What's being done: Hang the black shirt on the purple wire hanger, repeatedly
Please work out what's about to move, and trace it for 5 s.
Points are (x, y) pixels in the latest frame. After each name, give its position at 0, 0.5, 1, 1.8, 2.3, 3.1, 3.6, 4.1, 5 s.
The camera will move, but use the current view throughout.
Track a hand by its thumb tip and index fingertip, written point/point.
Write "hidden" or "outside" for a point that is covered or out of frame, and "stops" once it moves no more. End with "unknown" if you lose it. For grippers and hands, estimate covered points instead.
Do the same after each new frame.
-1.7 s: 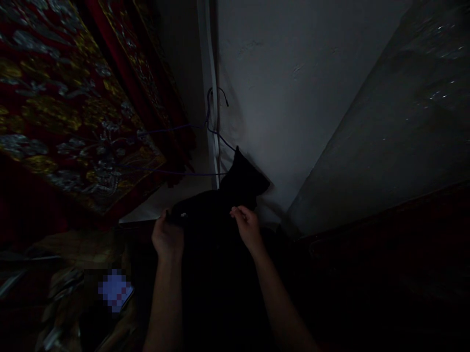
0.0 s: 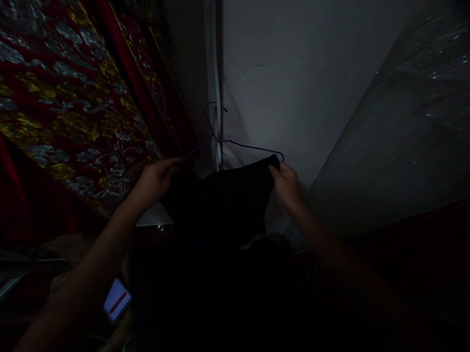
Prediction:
black shirt: (219, 244) (231, 235) (229, 229) (208, 263) (220, 216) (211, 221) (212, 222) (210, 225) (216, 233)
purple wire hanger: (220, 158) (222, 156) (220, 157) (191, 198) (238, 149) (221, 158) stops
left hand: (177, 167)/(186, 162) (173, 156)/(176, 148) (182, 157)/(184, 157) (212, 172)/(217, 184) (171, 196)/(187, 197) (209, 233)/(202, 224) (204, 232)/(197, 223) (196, 229)/(176, 223) (225, 217)/(225, 204)
right hand: (267, 165)/(265, 165) (268, 151)/(269, 160) unknown

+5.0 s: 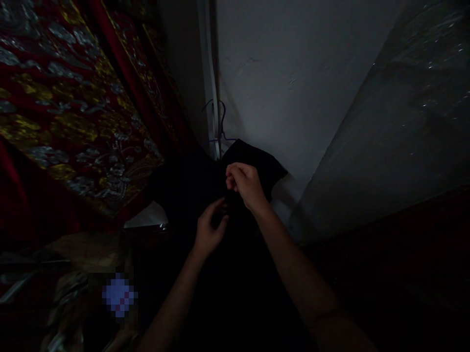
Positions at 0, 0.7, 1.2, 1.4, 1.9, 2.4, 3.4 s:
black shirt: (217, 230) (217, 231) (218, 234) (223, 247) (220, 286) (229, 293) (219, 260)
left hand: (225, 214)/(225, 201) (205, 156)/(209, 158) (171, 207)/(170, 215) (190, 210)/(192, 209) (210, 214)/(214, 215) (235, 250)/(241, 245) (174, 192)/(169, 198)
right hand: (227, 164)/(226, 173) (219, 179)/(221, 189) (225, 222)/(226, 232) (237, 213)/(236, 224) (209, 229)/(212, 221) (231, 240)/(228, 242) (246, 181)/(246, 184)

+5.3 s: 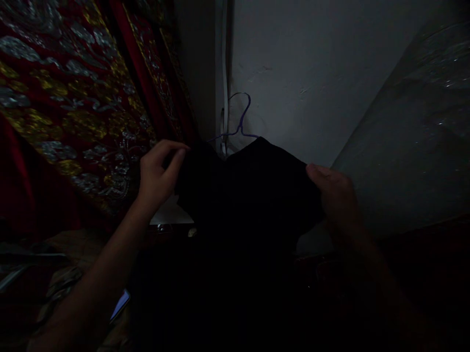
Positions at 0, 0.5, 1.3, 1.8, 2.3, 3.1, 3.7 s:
black shirt: (244, 235) (236, 240) (200, 248) (224, 224) (230, 228) (225, 228) (220, 227)
purple wire hanger: (239, 151) (229, 155) (184, 182) (223, 150) (226, 161) stops
left hand: (185, 150)/(191, 150) (195, 161)/(211, 163) (165, 165)/(162, 153) (216, 217)/(224, 200) (223, 239)/(218, 228) (225, 248)/(227, 247) (242, 242)/(239, 245)
right hand: (298, 165)/(299, 181) (285, 214)/(275, 217) (257, 168)/(250, 176) (294, 151)/(282, 160) (276, 216)/(276, 217) (226, 243)/(229, 254) (231, 159)/(229, 169)

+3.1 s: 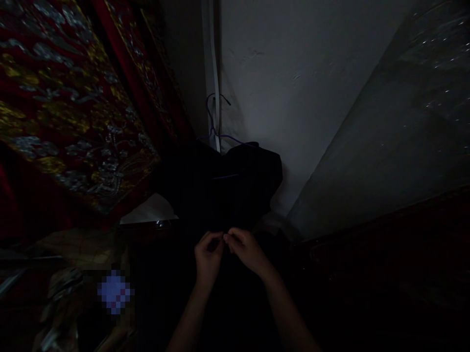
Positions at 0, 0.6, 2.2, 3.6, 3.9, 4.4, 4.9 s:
black shirt: (222, 220) (217, 219) (215, 231) (241, 265) (206, 256) (219, 251) (220, 255)
left hand: (223, 239)/(225, 238) (239, 233)/(237, 235) (181, 209)/(181, 210) (215, 260)/(214, 254) (180, 237)/(179, 228) (167, 194)/(165, 199) (174, 197)/(169, 208)
right hand: (224, 234)/(227, 244) (225, 151)/(223, 162) (234, 211)/(233, 223) (239, 197)/(226, 198) (235, 176)/(229, 173) (243, 180)/(242, 185) (244, 181)/(242, 185)

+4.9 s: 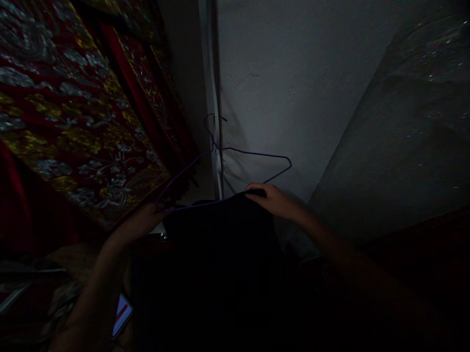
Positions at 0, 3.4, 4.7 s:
black shirt: (222, 272) (212, 239) (213, 234)
purple wire hanger: (222, 174) (233, 166) (220, 164)
left hand: (177, 209)/(172, 220) (159, 193)/(185, 194) (193, 242)/(191, 238)
right hand: (245, 194)/(244, 198) (259, 197)/(273, 168) (226, 237)/(223, 241)

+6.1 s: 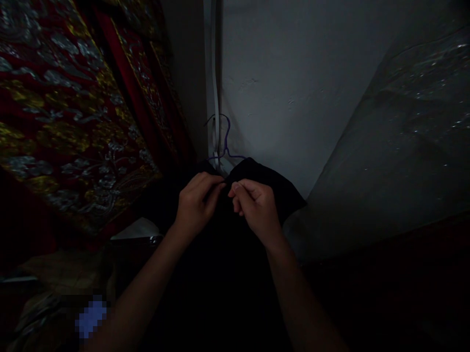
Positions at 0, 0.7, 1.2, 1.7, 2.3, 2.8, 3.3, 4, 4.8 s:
black shirt: (222, 249) (214, 250) (201, 244) (217, 291) (238, 292) (210, 284) (223, 283) (207, 275) (232, 260)
purple wire hanger: (225, 169) (225, 169) (225, 169) (225, 169) (225, 169) (225, 169) (225, 169) (229, 182) (221, 173)
right hand: (230, 185)/(227, 199) (223, 182)/(223, 198) (219, 222)/(223, 236) (228, 236)/(230, 236) (234, 220)/(233, 224) (226, 186)/(223, 190) (256, 197)/(254, 202) (237, 208)/(232, 211) (286, 181)/(285, 191)

